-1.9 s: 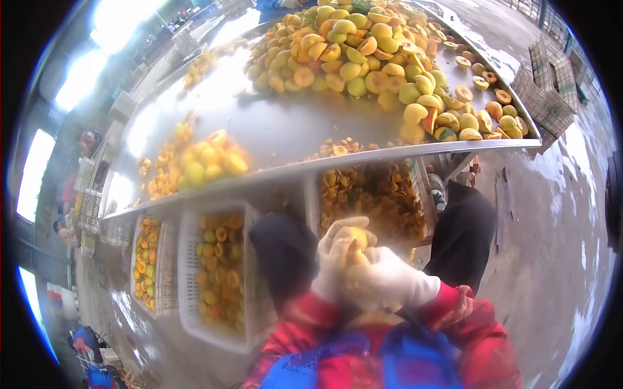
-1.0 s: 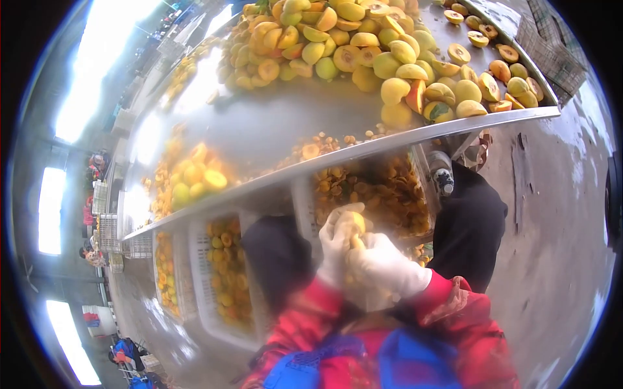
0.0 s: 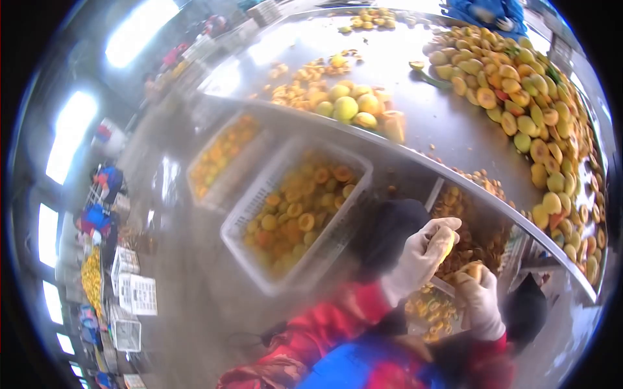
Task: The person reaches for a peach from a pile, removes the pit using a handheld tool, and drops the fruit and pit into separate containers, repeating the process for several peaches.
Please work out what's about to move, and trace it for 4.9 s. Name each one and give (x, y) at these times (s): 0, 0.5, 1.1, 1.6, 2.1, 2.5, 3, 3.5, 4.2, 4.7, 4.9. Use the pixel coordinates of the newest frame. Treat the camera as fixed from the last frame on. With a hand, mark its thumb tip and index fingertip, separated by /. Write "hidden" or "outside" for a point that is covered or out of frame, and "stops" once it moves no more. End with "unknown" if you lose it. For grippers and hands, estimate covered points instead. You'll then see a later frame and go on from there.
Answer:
yellow-orange peach half: (539, 175) (539, 175) (539, 175) (540, 176) (490, 244) (484, 244) (486, 250) (479, 267) (492, 266) stops
small metal pitting tool: hidden hidden (483, 243) (513, 251) (496, 256) (478, 250) hidden hidden (471, 279) (465, 279) (485, 279)
left hand: (444, 233)/(453, 223) (316, 198)/(305, 193) (517, 168)/(521, 158) (539, 190)/(541, 165) (492, 216)/(496, 228) (486, 222)/(487, 234) (493, 233)/(489, 236) (491, 252)/(484, 256) (501, 262)/(495, 258) (500, 255)/(496, 261) (496, 261)/(496, 256)
right hand: (460, 273)/(459, 275) (469, 263)/(468, 266) (476, 253)/(474, 259) (508, 260)/(503, 265) (491, 269)/(496, 272) (478, 266)/(483, 263) (466, 277)/(477, 269) (462, 290)/(462, 288) (467, 288)/(459, 295) (460, 288)/(450, 291) (480, 290)/(478, 300)

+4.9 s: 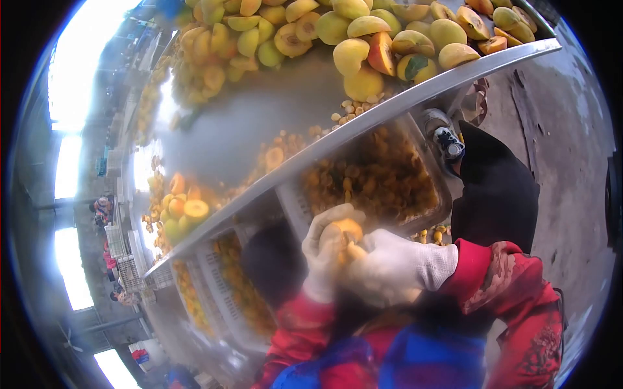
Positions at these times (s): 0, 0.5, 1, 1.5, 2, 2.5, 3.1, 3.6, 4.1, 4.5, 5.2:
yellow-orange peach half: (347, 237) (358, 240) (358, 231) (260, 294) (270, 308) (232, 311) hidden hidden hidden hidden hidden
yellow peach half: (350, 55) (350, 55) (350, 55) (350, 55) (350, 55) (350, 55) (350, 55) (350, 55) (309, 224) (320, 228) (333, 238)
small metal pitting tool: (354, 250) (362, 258) (364, 250) (330, 261) hidden hidden hidden hidden (360, 223) (337, 228) (346, 234)
left hand: (336, 230)/(344, 211) (347, 235)/(359, 215) (349, 225)/(358, 204) (237, 273)/(257, 248) (261, 289)/(270, 271) (229, 299)/(233, 293) (243, 256)/(234, 257) (345, 57)/(312, 38) (273, 220)/(298, 197) (288, 220)/(311, 203) (308, 219)/(335, 214)
right hand: (355, 271)/(367, 278) (359, 280)/(373, 289) (357, 266)/(370, 277) (335, 280)/(345, 272) (310, 317)/(315, 311) (365, 273)/(372, 272) (339, 255)/(351, 251) (344, 249)/(355, 244) (358, 253)/(368, 248) (350, 240)/(356, 231) (360, 248)/(360, 235)

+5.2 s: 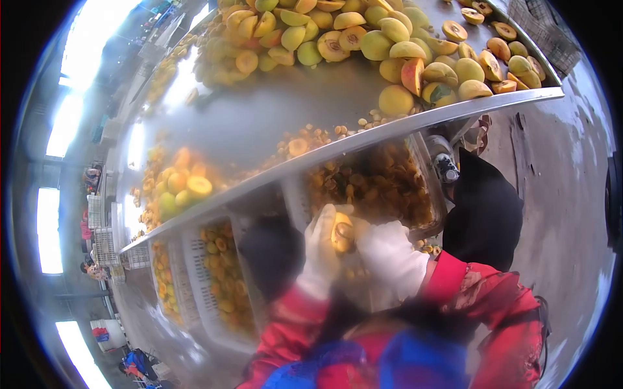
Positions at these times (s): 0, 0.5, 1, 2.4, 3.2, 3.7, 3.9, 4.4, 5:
yellow peach half: (341, 232) (341, 230) (343, 223) (327, 200) (338, 215) (345, 222) (347, 224) (348, 226) (354, 241)
small metal pitting tool: (351, 231) (352, 228) hidden (373, 207) (362, 215) (359, 225) (358, 227) hidden hidden
left hand: (324, 208)/(348, 209) (331, 206)/(348, 210) (332, 204)/(348, 203) (329, 204)/(327, 182) (318, 204)/(340, 194) (324, 210)/(345, 198) (332, 209)/(351, 201) (342, 198)/(355, 203) (359, 221)/(370, 222)
right hand: (363, 246)/(365, 234) (361, 244)/(363, 231) (359, 246)/(364, 238) (357, 232)/(354, 232) (366, 227)/(374, 219) (363, 235)/(368, 229) (361, 239)/(368, 232) (353, 242)/(357, 239) (373, 263)/(376, 259)

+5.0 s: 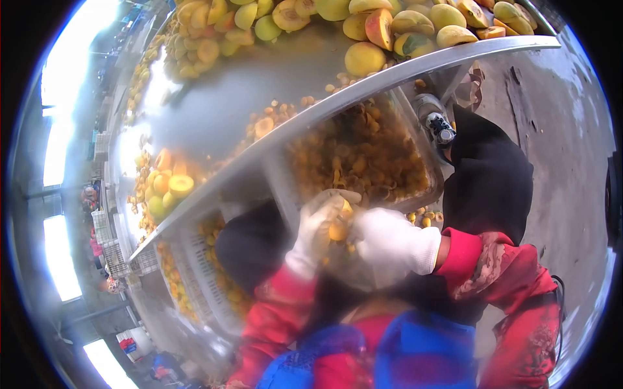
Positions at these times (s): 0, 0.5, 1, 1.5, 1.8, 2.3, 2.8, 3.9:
yellow peach half: (339, 220) (343, 229) (341, 224) (347, 222) (353, 223) (347, 223) (348, 214) (280, 276)
small metal pitting tool: hidden (355, 240) (353, 236) (353, 236) (353, 237) (353, 237) (354, 230) (306, 261)
left hand: (337, 199)/(352, 198) (342, 210)/(356, 205) (342, 210)/(353, 201) (343, 202)/(357, 199) (351, 206)/(362, 203) (344, 208)/(355, 201) (339, 199)/(347, 190) (244, 265)/(279, 244)
right hand: (363, 242)/(366, 236) (358, 249)/(363, 252) (356, 253)/(358, 256) (364, 250)/(369, 239) (370, 250)/(371, 244) (351, 255)/(359, 263) (347, 252)/(348, 257) (303, 290)/(318, 271)

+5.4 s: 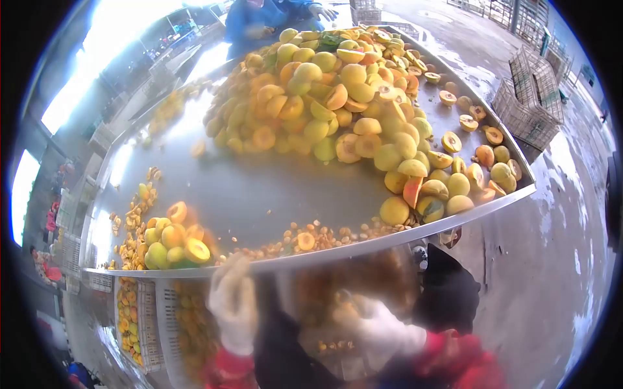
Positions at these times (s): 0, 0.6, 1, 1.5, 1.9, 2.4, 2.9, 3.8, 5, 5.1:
yellow peach half: (394, 211) (358, 239) (323, 308) (323, 313) (330, 316) (334, 314) (338, 313) (342, 319) stops
small metal pitting tool: (346, 298) (342, 305) (340, 310) (332, 311) (336, 316) (340, 323) (343, 321) (342, 327) (352, 333) (356, 330)
left hand: (249, 280)/(248, 265) (352, 234)/(365, 215) (305, 292)/(331, 289) (309, 292)/(329, 296) (328, 295)/(339, 301) (337, 296)/(343, 298) (336, 298)/(347, 297) (345, 310)/(350, 303) stops
right hand: (340, 314)/(343, 317) (416, 289)/(409, 284) (344, 323)/(354, 316) (342, 320)/(347, 316) (346, 329)/(350, 318) (337, 331)/(334, 331) (337, 333)/(338, 326) (338, 340)/(333, 348) (346, 350)/(344, 355) (352, 347)/(356, 355)

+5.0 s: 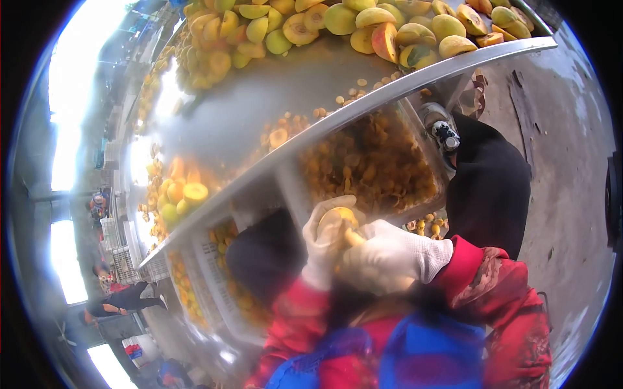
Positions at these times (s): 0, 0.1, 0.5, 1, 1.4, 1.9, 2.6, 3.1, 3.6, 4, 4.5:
yellow peach half: (340, 224) (340, 221) (349, 235) (351, 233) (353, 237) (346, 235) (339, 229) (348, 227) (344, 229) (311, 240) (293, 272)
small metal pitting tool: (353, 237) (353, 234) (359, 248) (359, 246) (361, 246) (356, 243) (348, 240) (356, 243) (349, 244) (310, 267) (320, 257)
left hand: (336, 212)/(347, 201) (337, 209)/(350, 199) (343, 222)/(358, 214) (344, 221)/(358, 213) (347, 223)/(366, 217) (339, 214)/(360, 213) (325, 219)/(344, 207) (338, 217)/(351, 203) (331, 217)/(347, 206) (281, 236)/(301, 217) (262, 266)/(274, 244)
right hand: (348, 262)/(347, 268) (350, 257)/(358, 267) (355, 266)/(354, 275) (356, 269)/(358, 274) (360, 260)/(356, 269) (357, 258)/(359, 254) (343, 251)/(344, 265) (354, 268)/(354, 269) (344, 268)/(337, 264) (306, 277)/(311, 283) (331, 280)/(335, 265)

